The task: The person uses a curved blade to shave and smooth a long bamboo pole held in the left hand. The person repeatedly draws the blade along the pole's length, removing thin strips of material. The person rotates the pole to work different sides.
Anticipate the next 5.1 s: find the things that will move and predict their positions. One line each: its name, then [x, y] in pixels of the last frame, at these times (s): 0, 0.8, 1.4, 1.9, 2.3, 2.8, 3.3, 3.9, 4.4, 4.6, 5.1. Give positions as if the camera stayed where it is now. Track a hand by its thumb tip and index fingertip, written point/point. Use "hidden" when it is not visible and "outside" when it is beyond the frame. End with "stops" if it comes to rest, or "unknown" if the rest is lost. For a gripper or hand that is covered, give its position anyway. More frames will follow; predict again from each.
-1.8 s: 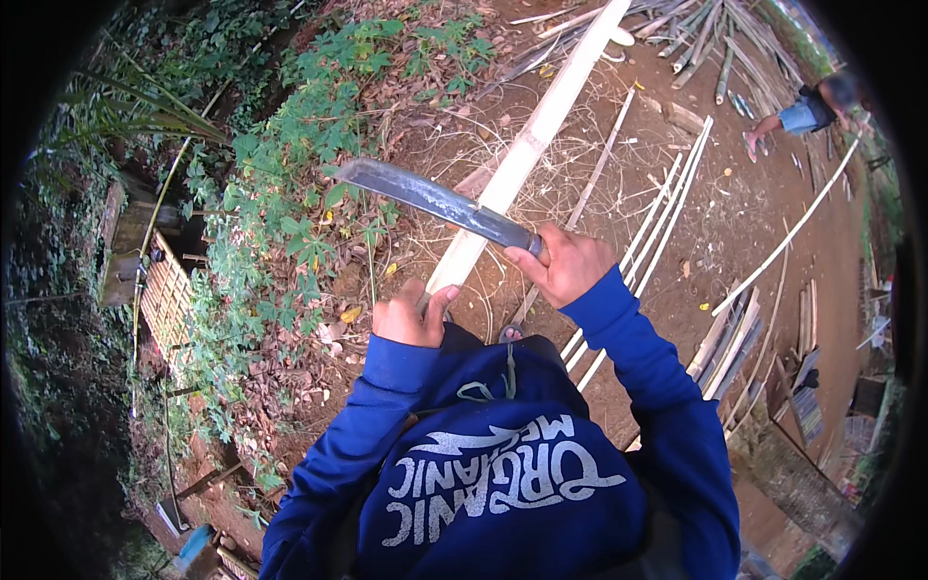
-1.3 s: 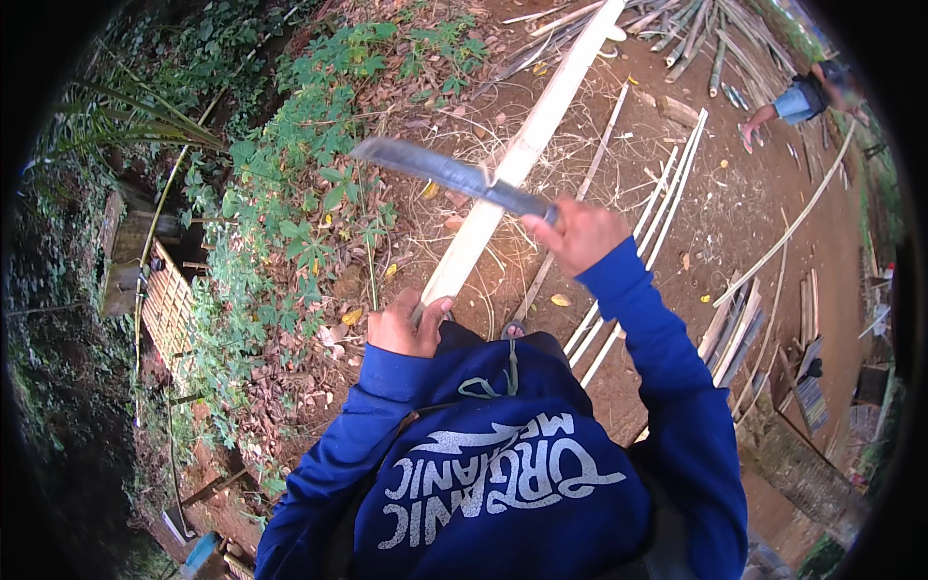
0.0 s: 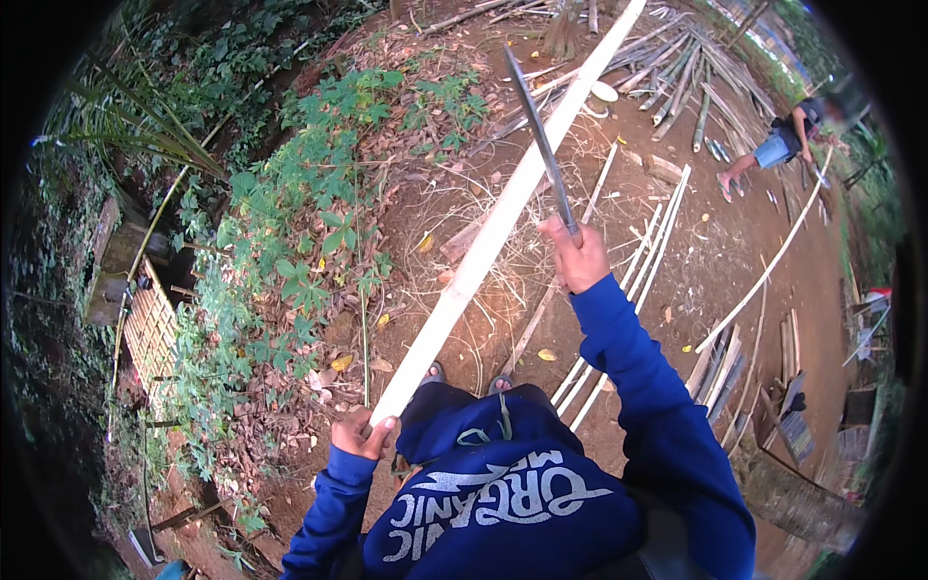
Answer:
long flat bamboo slat: [492, 239] [470, 298] [472, 270] [480, 262] [491, 263] [506, 279] [496, 269] [500, 271] [507, 280] [503, 268] [511, 275]
machete with reddish handle: [550, 159] [495, 245] [434, 311] [442, 291] [453, 308] [556, 200] [463, 310] [454, 302] [562, 212] [474, 306] [575, 204]
left hand: [392, 421]/[385, 427] [402, 379]/[424, 378] [428, 359]/[434, 356] [434, 364]/[435, 360] [436, 379]/[438, 375] [414, 423]/[416, 419] [446, 377]/[450, 359] [454, 372]/[457, 352] [428, 410]/[431, 399] [425, 406]/[428, 397] [420, 425]/[427, 417]
right hand: [543, 225]/[547, 239] [464, 300]/[478, 316] [491, 353]/[497, 329] [524, 315]/[522, 303] [544, 299]/[543, 289] [597, 261]/[595, 252] [544, 323]/[545, 310] [538, 318]/[537, 304] [599, 272]/[601, 263] [554, 317]/[556, 305] [617, 246]/[618, 238]

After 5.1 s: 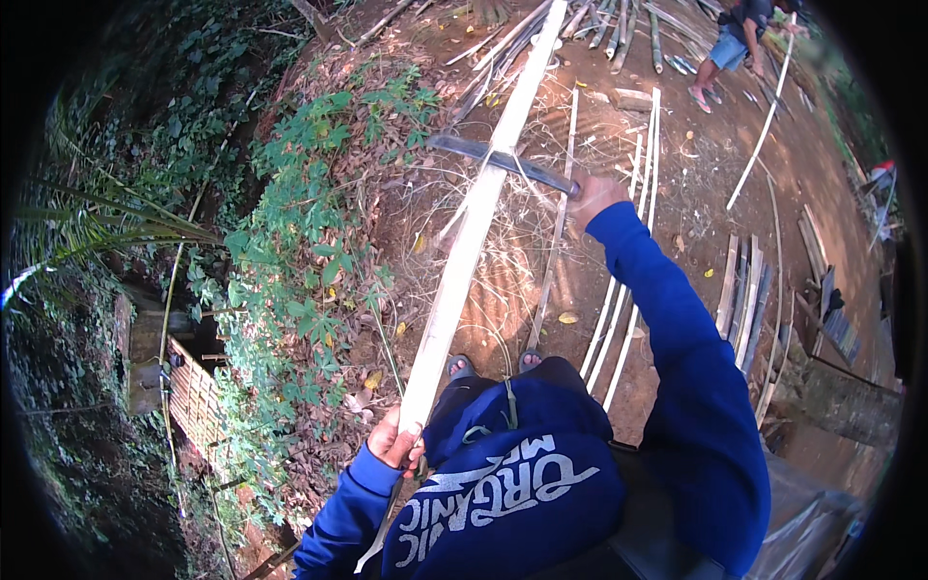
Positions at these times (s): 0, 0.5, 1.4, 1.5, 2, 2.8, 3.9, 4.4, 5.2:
long flat bamboo slat: [464, 258] [457, 242] [490, 253] [486, 254] [477, 248] [433, 254] [440, 249] [452, 255] [483, 255]
machete with reddish handle: [515, 165] [453, 287] [576, 117] [555, 132] [588, 143] [595, 121] [447, 201] [464, 259] [528, 124]
left hand: [415, 426]/[422, 417] [411, 424]/[414, 415] [400, 454]/[403, 454] [398, 454]/[401, 455] [359, 487]/[359, 491] [378, 453]/[382, 460] [410, 431]/[409, 439] [406, 456]/[407, 475] [403, 483]/[402, 496]
right hand: [573, 192]/[572, 184] [521, 265]/[521, 255] [614, 162]/[616, 157] [607, 172]/[608, 164] [631, 163]/[631, 160] [610, 158]/[619, 171] [495, 235]/[524, 222] [510, 239]/[538, 221] [572, 143]/[596, 147]

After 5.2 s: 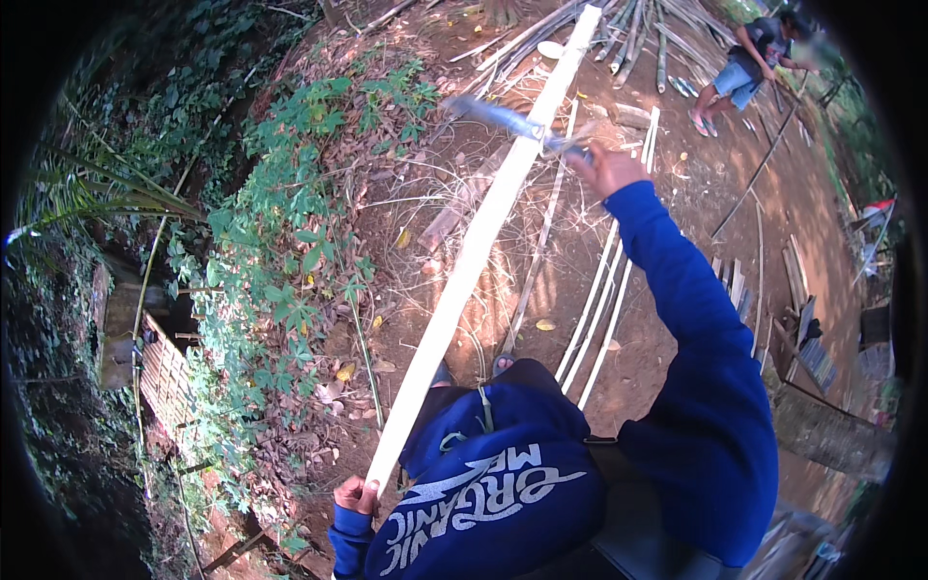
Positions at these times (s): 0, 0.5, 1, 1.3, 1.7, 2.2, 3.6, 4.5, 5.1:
long flat bamboo slat: [473, 258] [512, 274] [481, 294] [469, 303] [469, 305] [458, 281] [548, 249] [517, 286] [518, 330]
machete with reddish handle: [534, 132] [627, 69] [580, 95] [554, 108] [516, 155] [477, 141] [630, 108] [691, 134] [615, 188]
left hand: [377, 482]/[375, 494] [374, 508]/[369, 522] [376, 503]/[370, 515] [372, 494]/[374, 498] [377, 485]/[383, 490] [382, 346]/[402, 338] [486, 374]/[476, 391] [481, 385]/[473, 400] [478, 390]/[473, 390]
right hand: [577, 155]/[599, 161] [642, 89]/[662, 107] [557, 140]/[576, 146] [532, 163]/[548, 165] [495, 212]/[519, 216] [470, 249]/[483, 249] [674, 172]/[684, 173] [667, 175]/[654, 187] [565, 243]/[571, 239]

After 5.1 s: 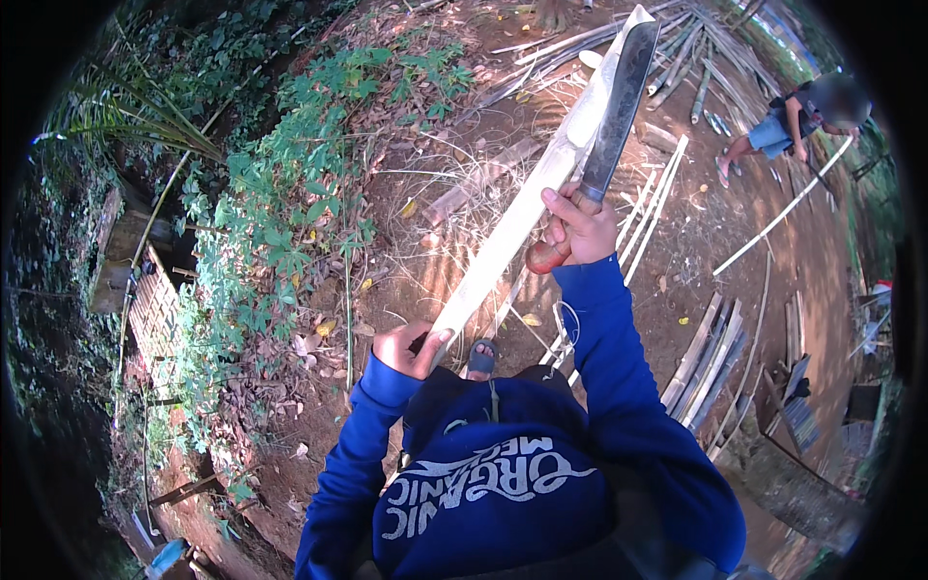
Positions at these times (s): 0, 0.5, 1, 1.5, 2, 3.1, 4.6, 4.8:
long flat bamboo slat: [486, 273] [493, 292] [496, 273] [462, 243] [452, 224] [416, 199] [426, 160] [418, 165]
machete with reddish handle: [606, 148] [618, 131] [610, 145] [469, 217] [462, 132] [475, 99] [501, 244] [405, 264]
left hand: [435, 331]/[431, 331] [109, 139]/[123, 127] [477, 331]/[472, 319] [429, 297]/[437, 322] [416, 309]/[415, 335] [383, 285]/[369, 311] [376, 248]/[380, 247] [392, 190]/[412, 210]
right hand: [547, 192]/[555, 193] [571, 170]/[561, 161] [568, 165]/[561, 163] [543, 251]/[551, 237] [546, 168]/[556, 162] [532, 141]/[536, 139] [493, 272]/[498, 250] [411, 296]/[410, 276]

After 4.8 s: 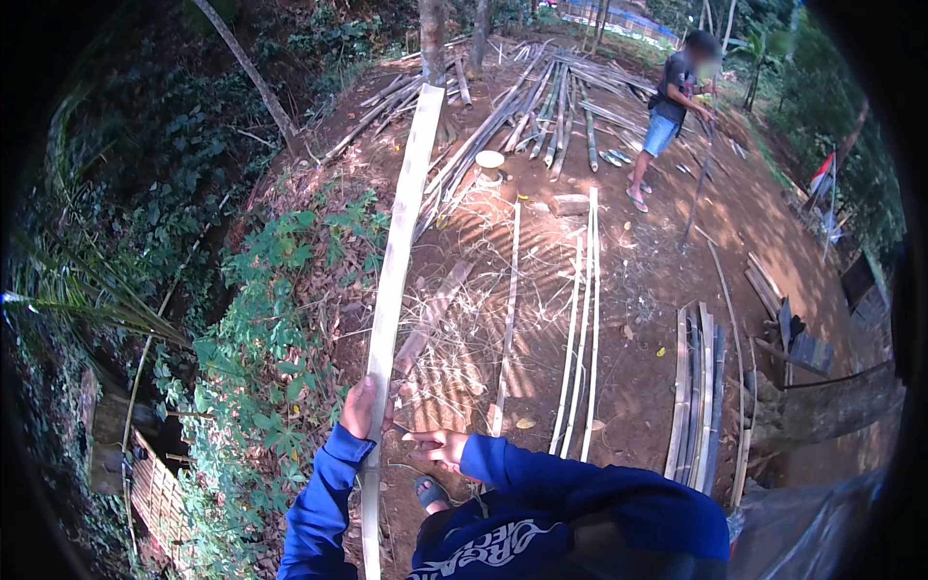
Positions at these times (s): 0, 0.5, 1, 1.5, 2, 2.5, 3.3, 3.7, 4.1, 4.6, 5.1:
long flat bamboo slat: [381, 348] [392, 369] [397, 397] [449, 344] [445, 351] [430, 375] [411, 409] [394, 454] [407, 452] [423, 462] [424, 459]
machete with reddish handle: [399, 429] [372, 422] [387, 459] [409, 356] [463, 346] [431, 376] [382, 418] [478, 416] [423, 430] [401, 449] [401, 475]
left hand: [368, 378]/[390, 386] [393, 372]/[397, 367] [352, 398]/[348, 393] [414, 548]/[386, 538] [417, 521]/[415, 527] [419, 409]/[431, 437] [369, 529]/[381, 548] [386, 499]/[390, 513] [402, 509]/[407, 505] [421, 507]/[414, 509] [417, 512]/[416, 505]
right hand: [415, 454]/[406, 437] [389, 460]/[383, 451] [392, 447]/[394, 465] [439, 367]/[424, 377] [461, 368]/[460, 376] [403, 519]/[406, 522] [394, 439]/[393, 448] [472, 446]/[485, 416] [458, 459]/[466, 445] [442, 476]/[444, 465] [445, 484]/[452, 475]

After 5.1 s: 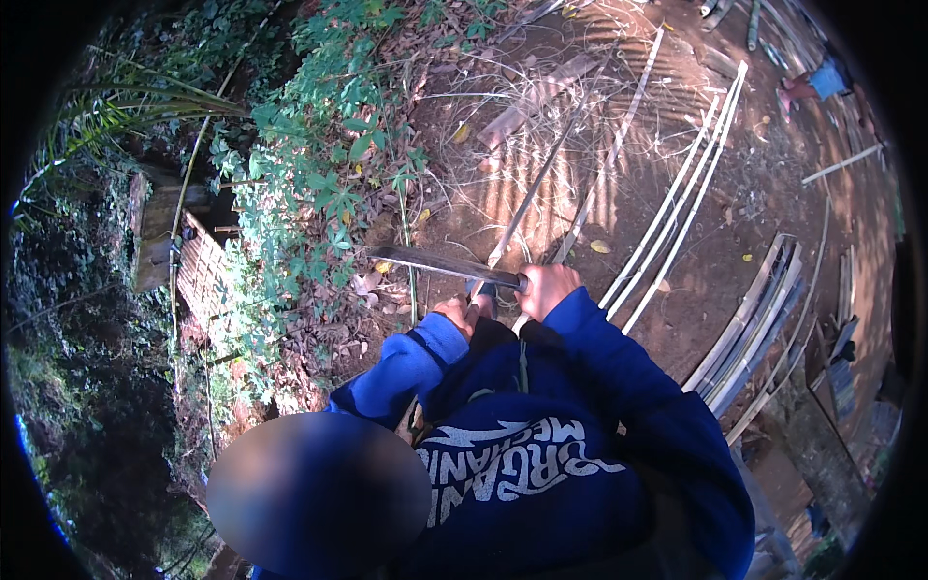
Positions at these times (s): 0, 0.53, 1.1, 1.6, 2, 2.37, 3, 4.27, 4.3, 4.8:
long flat bamboo slat: [496, 255] [498, 254] [504, 248] [523, 227] [547, 223] [569, 197] [586, 173] [540, 200] [538, 200] [520, 201]
machete with reddish handle: [464, 268] [471, 261] [477, 266] [571, 180] [587, 147] [597, 143] [642, 121] [473, 238] [465, 242] [460, 236]
left hand: [468, 317]/[469, 308] [472, 318]/[467, 313] [472, 313]/[463, 315] [446, 373]/[440, 368] [420, 415]/[414, 406] [406, 420]/[403, 408] [405, 429]/[402, 409] [486, 260]/[502, 270] [485, 262]/[502, 268] [463, 272]/[489, 267]
right hand: [513, 295]/[523, 286] [526, 288]/[531, 279] [547, 269]/[550, 262] [606, 223]/[610, 215] [621, 197]/[625, 186] [639, 183]/[647, 175] [620, 157]/[621, 162] [536, 276]/[569, 261] [530, 280]/[566, 262] [535, 282]/[575, 242]

